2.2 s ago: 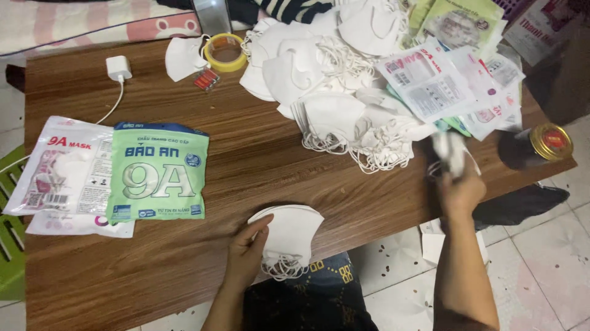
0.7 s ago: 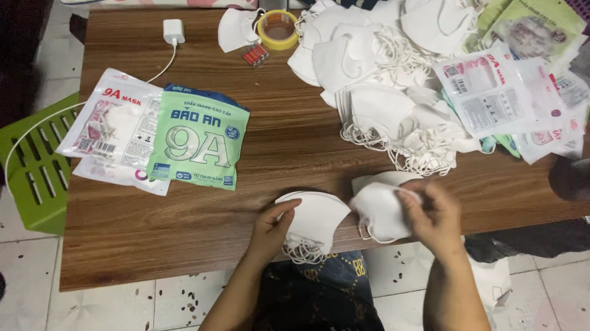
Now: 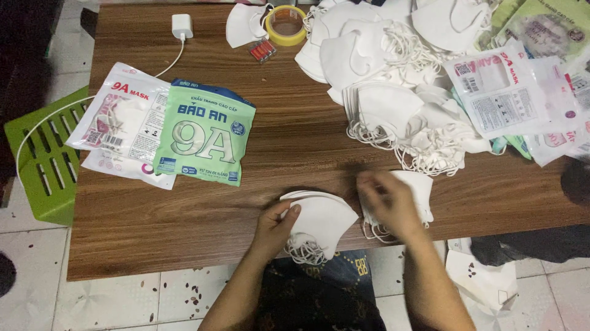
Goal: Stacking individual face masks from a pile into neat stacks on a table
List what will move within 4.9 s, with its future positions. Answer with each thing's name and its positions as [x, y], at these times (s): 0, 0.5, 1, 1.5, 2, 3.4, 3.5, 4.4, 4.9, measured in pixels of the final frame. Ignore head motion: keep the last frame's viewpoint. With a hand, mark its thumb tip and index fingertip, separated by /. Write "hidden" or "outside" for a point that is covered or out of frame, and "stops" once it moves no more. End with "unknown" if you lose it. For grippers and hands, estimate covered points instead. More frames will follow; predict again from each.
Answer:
white face mask: [410, 195] [410, 195] [396, 204] [359, 229] [315, 232] hidden hidden hidden hidden
white face mask: hidden hidden hidden hidden [400, 197] [328, 227] [324, 226] stops
right hand: [362, 186]/[359, 177] [396, 194]/[402, 169] [397, 190]/[399, 175] [373, 205]/[374, 196] [325, 212]/[327, 207] [335, 208]/[332, 201] [328, 206]/[327, 199] [378, 181]/[381, 172] [387, 189]/[396, 175]

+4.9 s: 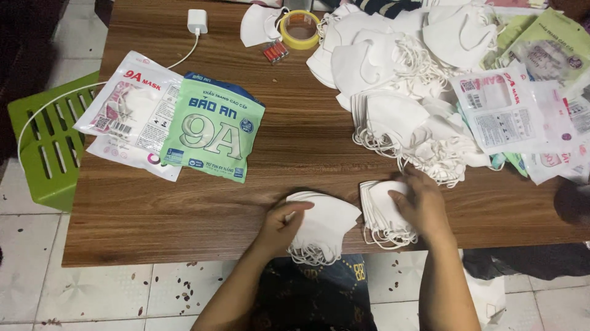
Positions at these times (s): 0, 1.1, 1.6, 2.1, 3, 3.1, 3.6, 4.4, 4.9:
white face mask: [391, 204] [327, 224] [327, 224] [327, 224] [327, 224] [327, 224] hidden hidden hidden
white face mask: hidden [394, 204] [394, 204] [394, 204] [394, 209] [388, 225] [326, 226] stops
left hand: [302, 210]/[311, 206] [304, 212]/[305, 220] stops
right hand: [390, 194]/[399, 182] [368, 191]/[370, 183] [388, 196]/[397, 181] [388, 195]/[396, 185] [400, 204]/[408, 194] [392, 211]/[399, 196] [326, 209]/[332, 199] [387, 197]/[399, 186] [387, 199]/[396, 180]

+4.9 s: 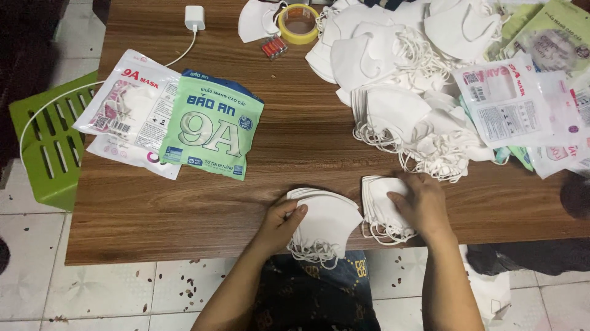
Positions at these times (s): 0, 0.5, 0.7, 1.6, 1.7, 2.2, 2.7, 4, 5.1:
white face mask: [388, 201] [384, 209] [359, 228] [329, 225] [329, 225] [329, 225] hidden hidden hidden
white face mask: hidden hidden hidden [372, 210] [377, 209] [388, 205] [336, 233] [331, 228] hidden
white face mask: hidden hidden hidden hidden hidden hidden [397, 199] [386, 203] [324, 228]
right hand: [389, 195]/[398, 176] [399, 197]/[403, 191] [367, 207]/[369, 198] [379, 194]/[389, 190] [380, 203]/[399, 197] [406, 197]/[413, 196] [335, 215]/[334, 210] [384, 198]/[396, 176] [328, 214]/[328, 205]

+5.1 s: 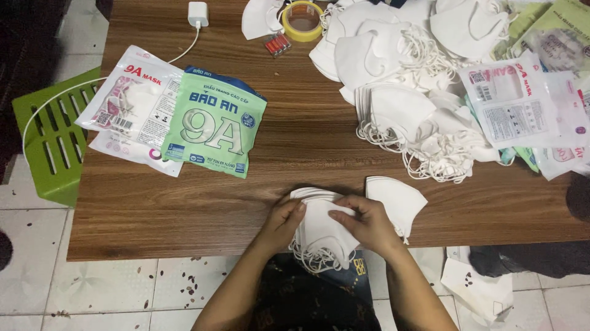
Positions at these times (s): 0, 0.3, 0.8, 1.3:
white face mask: [398, 200] [398, 200] [398, 200] [386, 206]
left hand: [301, 204]/[306, 217] [316, 209]/[309, 216] [310, 212]/[314, 202] [310, 212]/[314, 204]
right hand: [332, 214]/[332, 204] [338, 207]/[342, 198] [385, 199]/[399, 180] [381, 203]/[390, 191]

